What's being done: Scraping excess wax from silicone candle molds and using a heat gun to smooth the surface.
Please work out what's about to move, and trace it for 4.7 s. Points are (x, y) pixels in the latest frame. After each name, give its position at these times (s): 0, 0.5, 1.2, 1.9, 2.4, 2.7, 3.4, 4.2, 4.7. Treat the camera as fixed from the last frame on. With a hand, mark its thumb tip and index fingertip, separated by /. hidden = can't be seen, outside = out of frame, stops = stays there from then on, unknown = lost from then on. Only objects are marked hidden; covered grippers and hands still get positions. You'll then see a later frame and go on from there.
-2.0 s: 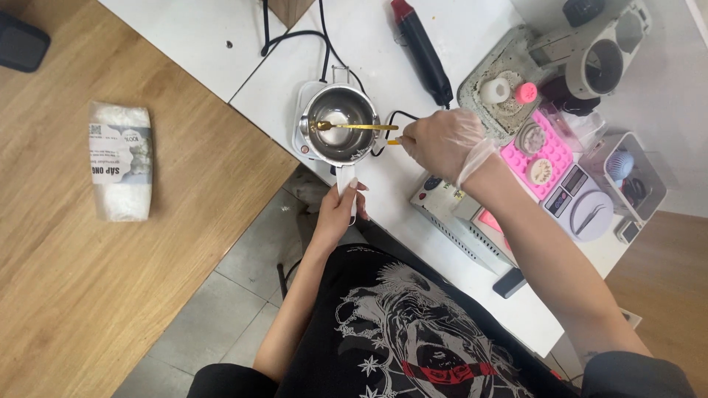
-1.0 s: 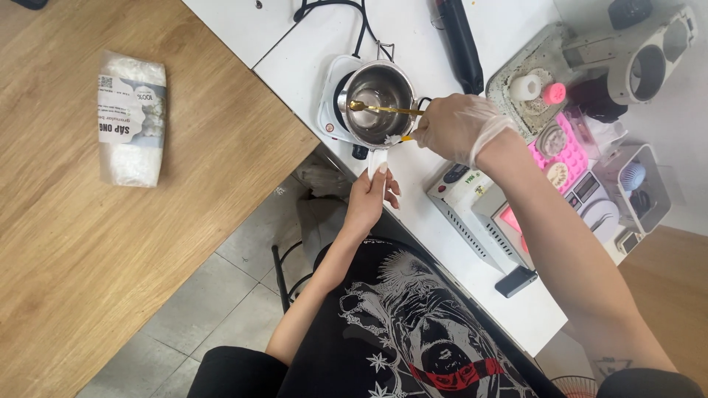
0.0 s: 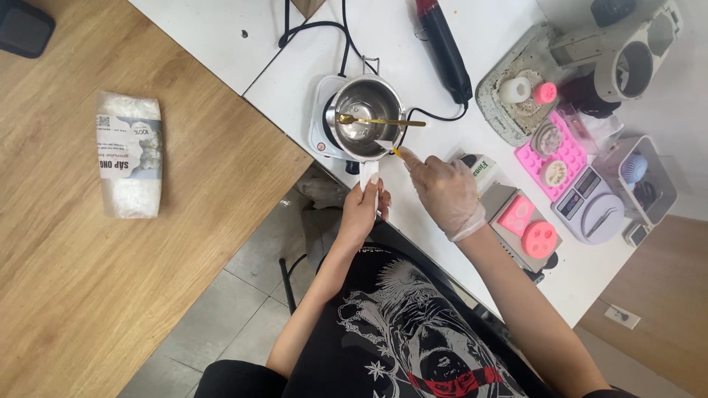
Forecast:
steel melting pot with white handle: (366, 119) (368, 119) (369, 120) (371, 123) (371, 121) (371, 121) (367, 125) (347, 135) (347, 135)
yellow-handled scraper tool: (397, 153) (415, 141) (405, 143) (410, 154) (418, 169) (418, 147) (464, 155) (625, 263) (593, 224)
left hand: (373, 178)/(383, 192) (373, 178)/(382, 193) (374, 177)/(381, 195) (373, 179)/(381, 196) (375, 178)/(382, 196) (376, 178)/(382, 195) (369, 181)/(377, 196) (553, 208)/(544, 200) outside
right hand: (415, 172)/(402, 147) (431, 157)/(423, 136) (419, 152)/(414, 146) (423, 164)/(420, 154) (427, 180)/(428, 171) (424, 159)/(426, 147) (480, 171)/(469, 166) (634, 281)/(640, 263) (597, 239)/(611, 217)

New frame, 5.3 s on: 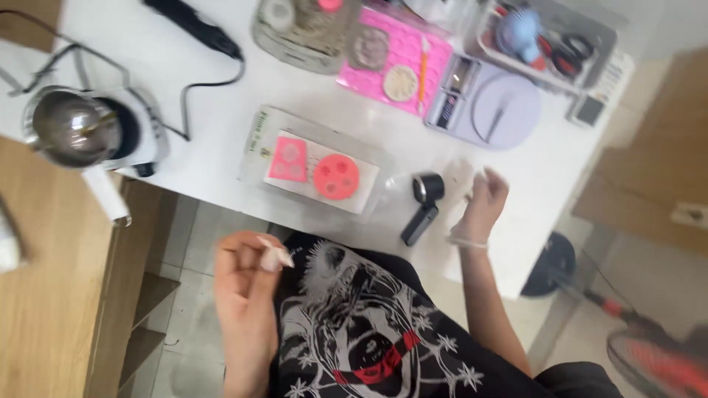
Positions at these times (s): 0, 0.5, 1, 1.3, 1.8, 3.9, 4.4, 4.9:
black handheld mini fan: (424, 205) (431, 188) (410, 182) (359, 160) (322, 185) hidden hidden (303, 153)
pink trapezoid silicone mold: (290, 159) (290, 159) (290, 159) (276, 152) (291, 152) (317, 123) (310, 121) (301, 120)
left hand: (292, 259)/(271, 242) (235, 205)/(220, 186) (260, 178)/(229, 128) (288, 192)/(252, 117) (296, 187)/(291, 129) (322, 119)/(323, 101) unknown
right hand: (479, 177)/(488, 172) (421, 204)/(439, 212) (404, 195)/(411, 187) (356, 176)/(376, 160) (316, 200)/(330, 181) unknown

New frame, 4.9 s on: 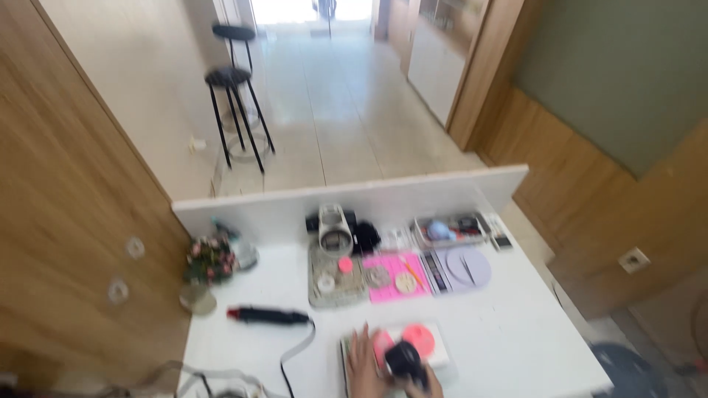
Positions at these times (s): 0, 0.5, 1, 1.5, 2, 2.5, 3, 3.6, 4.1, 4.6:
black handheld mini fan: (405, 363) (427, 337) (430, 341) (411, 354) (418, 360) (418, 360) (419, 356) (421, 357) (412, 363) (412, 367)
left hand: (391, 364)/(375, 326) (389, 353)/(363, 323) (397, 360)/(373, 324) (395, 358)/(364, 332) (390, 373)/(371, 328) (391, 365)/(361, 329) (380, 363)/(350, 339) (393, 366)/(354, 334) (385, 371)/(356, 333) (388, 371)/(360, 329)
right hand: (404, 377)/(408, 361) (421, 351)/(429, 347) (426, 342)/(428, 349) (405, 358)/(405, 352) (419, 362)/(412, 366) (422, 359)/(414, 369) (423, 355)/(414, 363) (424, 356)/(416, 364) (416, 363)/(409, 367) (415, 368)/(407, 372)

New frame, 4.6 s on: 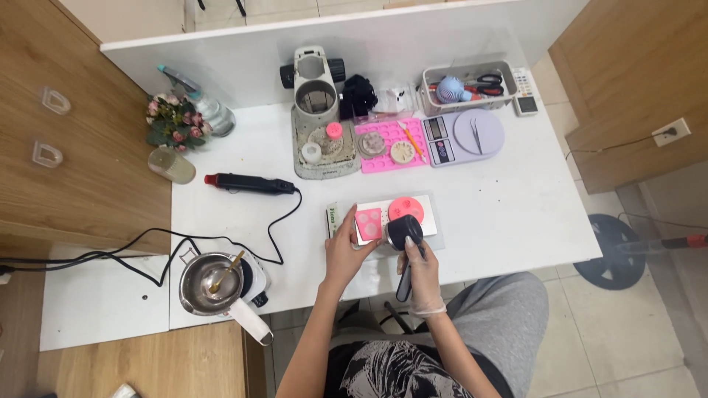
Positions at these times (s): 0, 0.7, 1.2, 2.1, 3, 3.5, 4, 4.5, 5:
black handheld mini fan: (405, 240) (388, 240) (388, 246) (400, 236) (401, 223) (396, 216) (391, 208) (385, 199) (391, 211)
pink trapezoid silicone mold: (368, 224) (368, 221) (370, 219) (372, 223) (368, 224) (366, 223) (366, 222) (374, 219) (372, 209)
left hand: (380, 243)/(352, 203) (372, 246)/(355, 201) (369, 246)/(356, 201) (378, 245)/(357, 202) (373, 242)/(361, 211) (378, 233)/(360, 208) (367, 238)/(359, 205) (375, 233)/(363, 199) (376, 229)/(365, 196)
right hand: (408, 241)/(400, 244) (385, 244)/(383, 242) (375, 254)/(378, 247) (388, 242)/(389, 243) (394, 228)/(392, 227) unknown

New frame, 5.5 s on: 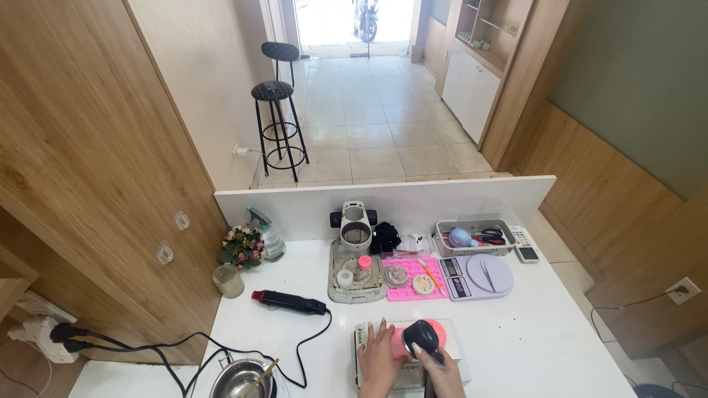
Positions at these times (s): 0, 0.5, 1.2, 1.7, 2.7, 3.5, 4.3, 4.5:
black handheld mini fan: (421, 343) (431, 350) (435, 345) (433, 346) (439, 342) (452, 345) (448, 341) (448, 337)
left hand: (405, 360)/(391, 327) (404, 365)/(391, 331) (407, 364)/(396, 331) (409, 359)/(395, 327) (411, 366)/(374, 329) (408, 362)/(383, 328) stops
right hand: (419, 348)/(418, 352) (427, 356)/(425, 355) (432, 349)/(430, 352) (425, 347)/(426, 350) (426, 343)/(432, 347) (442, 345)/(445, 349) (443, 341)/(441, 348) (442, 338)/(442, 344)

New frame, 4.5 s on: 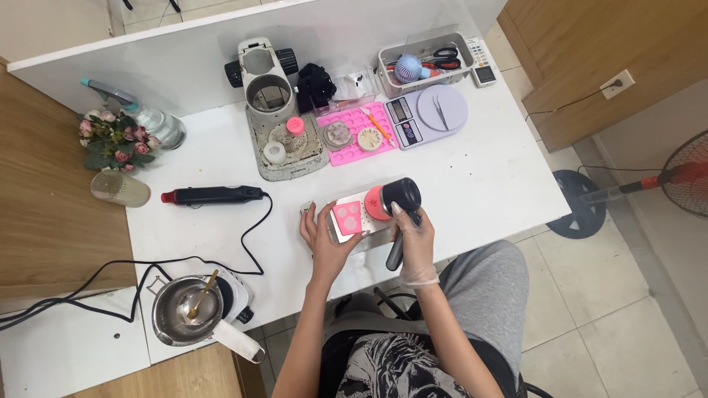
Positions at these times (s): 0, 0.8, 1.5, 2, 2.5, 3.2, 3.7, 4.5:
black handheld mini fan: (400, 205) (389, 204) (379, 205) (381, 203) (386, 203) (381, 211) (370, 217) (364, 215)
right hand: (394, 208)/(394, 212) (385, 208)/(385, 212) (372, 211)/(373, 211) (374, 208)/(374, 208) (380, 207)/(381, 210) (376, 220)/(376, 210) (365, 230)/(370, 221) (360, 233)/(365, 221)

